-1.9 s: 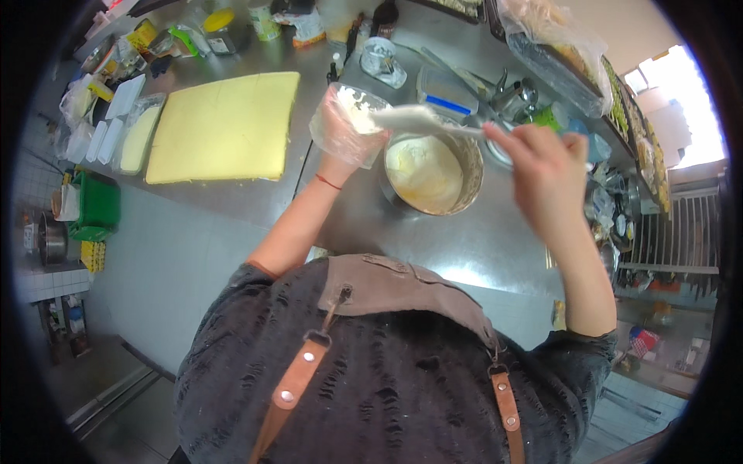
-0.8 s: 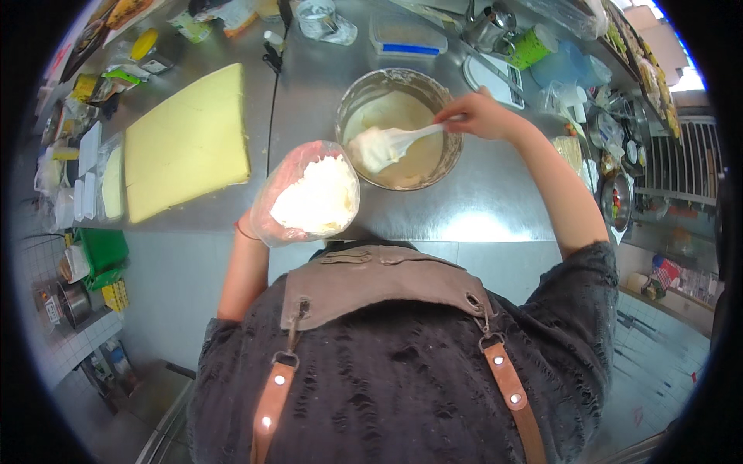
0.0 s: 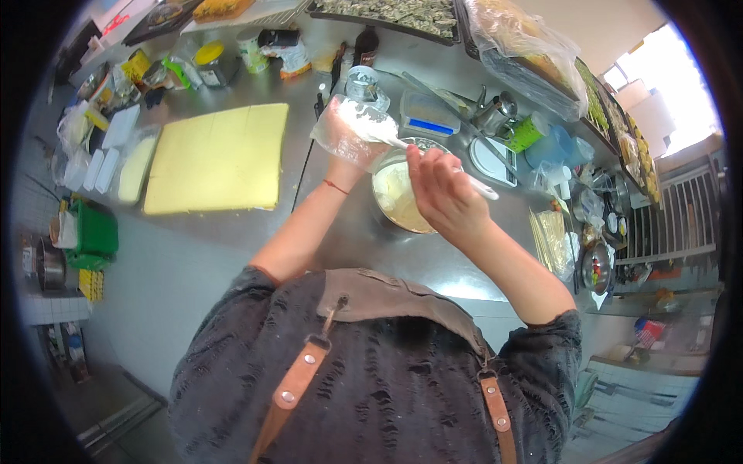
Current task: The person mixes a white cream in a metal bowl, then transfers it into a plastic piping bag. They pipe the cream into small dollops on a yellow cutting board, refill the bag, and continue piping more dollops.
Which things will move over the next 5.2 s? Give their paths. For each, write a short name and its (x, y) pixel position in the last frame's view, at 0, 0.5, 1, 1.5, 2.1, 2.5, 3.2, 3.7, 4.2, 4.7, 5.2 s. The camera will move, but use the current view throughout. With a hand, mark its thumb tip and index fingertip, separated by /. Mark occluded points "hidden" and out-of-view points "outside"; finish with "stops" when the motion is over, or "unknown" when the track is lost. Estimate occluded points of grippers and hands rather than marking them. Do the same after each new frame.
clear plastic piping bag: (354, 128) (325, 151) (298, 173) (284, 179) (220, 216) (175, 218) (110, 141) (123, 133) (118, 122) (138, 115) (166, 120)
white spatula: (416, 151) (446, 179) (404, 164) (404, 164) hidden hidden hidden hidden hidden hidden hidden
left hand: (382, 124)/(364, 99) (357, 158)/(309, 120) (329, 185)/(282, 139) (312, 193)/(264, 141) (192, 251)/(215, 216) (145, 226)/(153, 207) (99, 141)/(109, 138) (130, 133)/(133, 117) (116, 107)/(129, 99) (127, 136)/(130, 110) (149, 193)/(151, 182)
right hand: (441, 169)/(425, 143) (470, 177)/(461, 175) (419, 161)/(416, 155) (345, 186)/(328, 198) (245, 149)/(245, 144) (193, 172)/(193, 168) (116, 146)/(132, 105) (110, 129)/(113, 119) (158, 112)/(156, 97) (138, 112)/(145, 113) (175, 93)/(168, 109)

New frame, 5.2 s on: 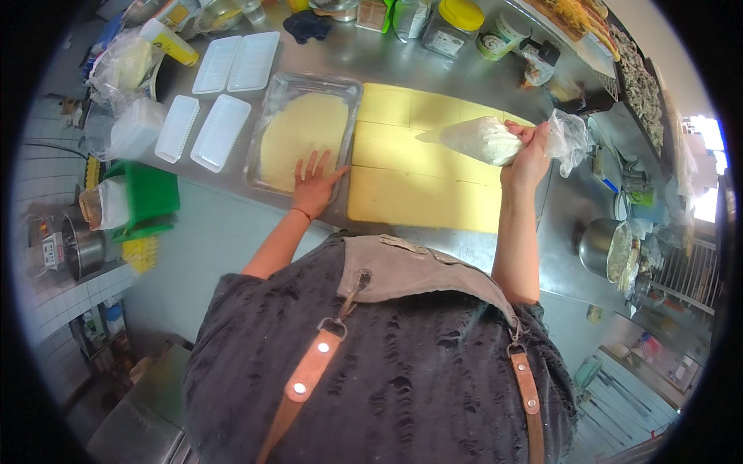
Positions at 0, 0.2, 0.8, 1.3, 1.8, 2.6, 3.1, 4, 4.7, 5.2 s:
clear plastic piping bag: (505, 142) (503, 140) (471, 125) (431, 91) (421, 90) (429, 89) (454, 80) (452, 93) (445, 81) (432, 114)
left hand: (336, 183)/(344, 168) (336, 183)/(342, 167) (406, 113)/(438, 120) (388, 89)/(413, 90) (382, 90)/(407, 90) (395, 90)/(419, 92) (409, 80)/(436, 80) (417, 93)/(441, 96) (415, 81)/(437, 84) (393, 115)/(420, 118)
right hand: (544, 125)/(527, 137) (542, 123)/(525, 135) (491, 95)/(478, 116) (446, 58)/(434, 85) (433, 58)/(432, 82) (439, 54)/(441, 79) (450, 53)/(440, 64) (465, 57)/(458, 85) (458, 49)/(451, 68) (438, 82)/(431, 113)

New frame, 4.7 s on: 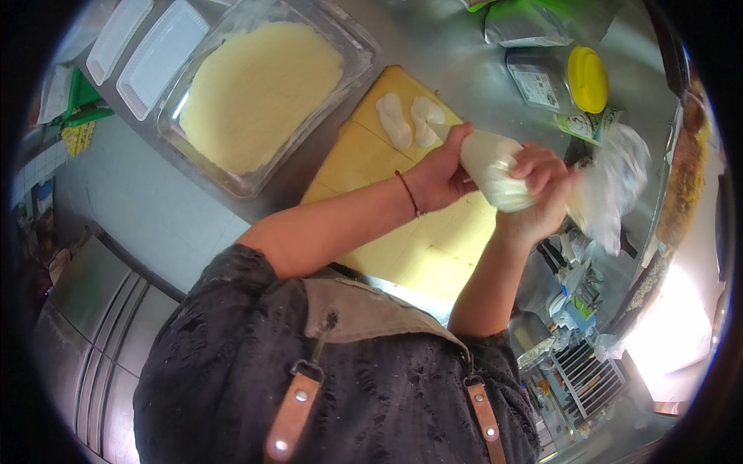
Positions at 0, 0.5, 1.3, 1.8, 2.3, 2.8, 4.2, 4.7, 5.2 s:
clear plastic piping bag: (513, 174) (462, 202) (469, 229) (429, 222) (417, 223) (414, 290) (392, 313) (394, 314) (382, 295)
left hand: (470, 122)/(494, 145) (409, 150)/(441, 170) (422, 168)/(452, 190) (385, 169)/(420, 189) (376, 174)/(409, 191) (384, 229)/(409, 248) (355, 242)/(377, 258) (357, 252)/(380, 275) (335, 237)/(364, 257)
right hand: (574, 183)/(539, 185) (508, 195)/(463, 218) (499, 228)/(469, 243) (467, 206)/(432, 245) (446, 204)/(417, 240) (408, 302)/(387, 285) (347, 306)/(346, 305) (371, 291)/(359, 314) (353, 266)/(343, 295)

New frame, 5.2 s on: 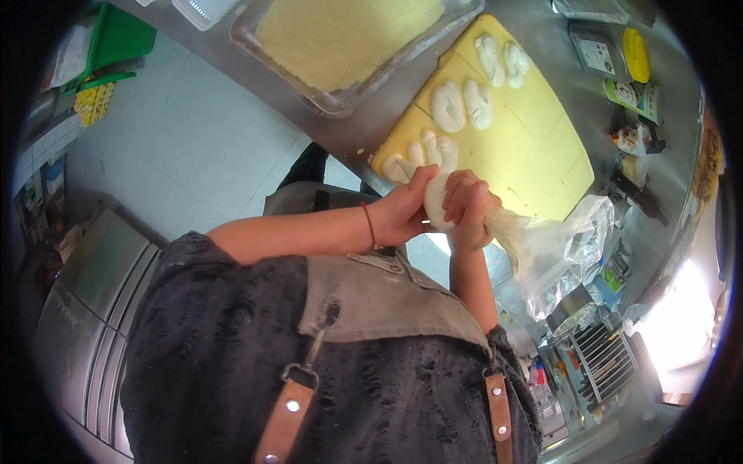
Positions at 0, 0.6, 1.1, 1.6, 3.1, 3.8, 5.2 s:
clear plastic piping bag: (493, 220) (524, 261) (577, 232) (571, 243) (541, 251) (543, 264) (512, 302)
left hand: (433, 164)/(460, 188) (490, 193)/(501, 217) (387, 160)/(390, 164) (232, 195)/(234, 198) (237, 189)/(238, 193) (236, 182)/(237, 185) (509, 293)/(517, 289)
right hand: (482, 178)/(460, 217) (501, 257)/(515, 213) (586, 196)/(554, 201) (570, 198)/(548, 215) (543, 208)/(516, 216) (547, 216)/(526, 227) (512, 204)/(484, 212)

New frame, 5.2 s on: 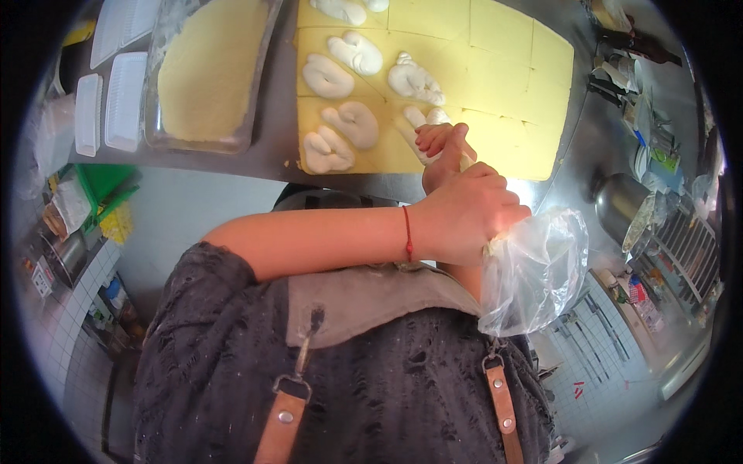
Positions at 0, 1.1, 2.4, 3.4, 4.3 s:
clear plastic piping bag: (511, 244) (507, 244) (595, 159) (577, 241) (563, 244)
left hand: (497, 235)/(507, 225) (488, 252)/(499, 234) (292, 58)/(292, 38) (288, 37)/(286, 41) (70, 385)/(70, 375)
right hand: (460, 125)/(433, 152) (452, 148)/(444, 164) (458, 79)/(504, 86) (473, 137)/(515, 155) (382, 110)/(427, 127)

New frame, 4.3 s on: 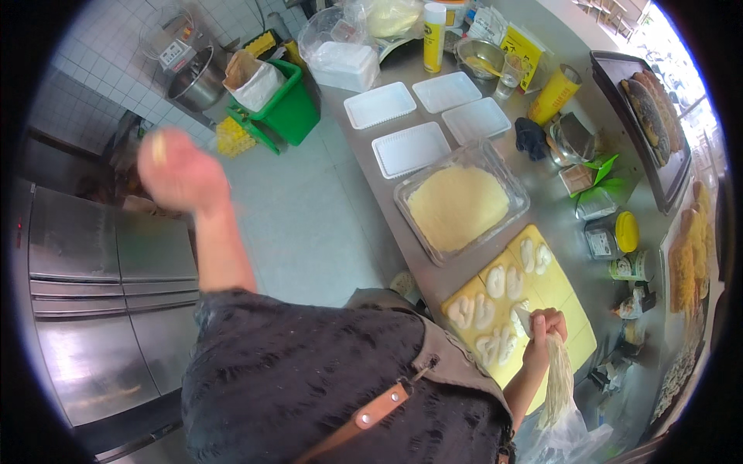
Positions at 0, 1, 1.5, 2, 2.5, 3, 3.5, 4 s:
clear plastic piping bag: (557, 389) (582, 379) (559, 380) (557, 370) (558, 378) (575, 377) (585, 420) outside
left hand: (188, 129)/(193, 130) (542, 378)/(576, 355) (566, 373)/(571, 368) (562, 361)/(567, 359) (561, 370)/(567, 366) (576, 370)/(584, 364) (565, 424)/(594, 403) (545, 459)/(543, 454)
right hand: (538, 317)/(541, 331) (556, 328)/(558, 339) (562, 317)/(551, 327) (558, 304)/(544, 316) (558, 341)/(549, 346) (561, 315)/(558, 316) (577, 456)/(582, 440) outside

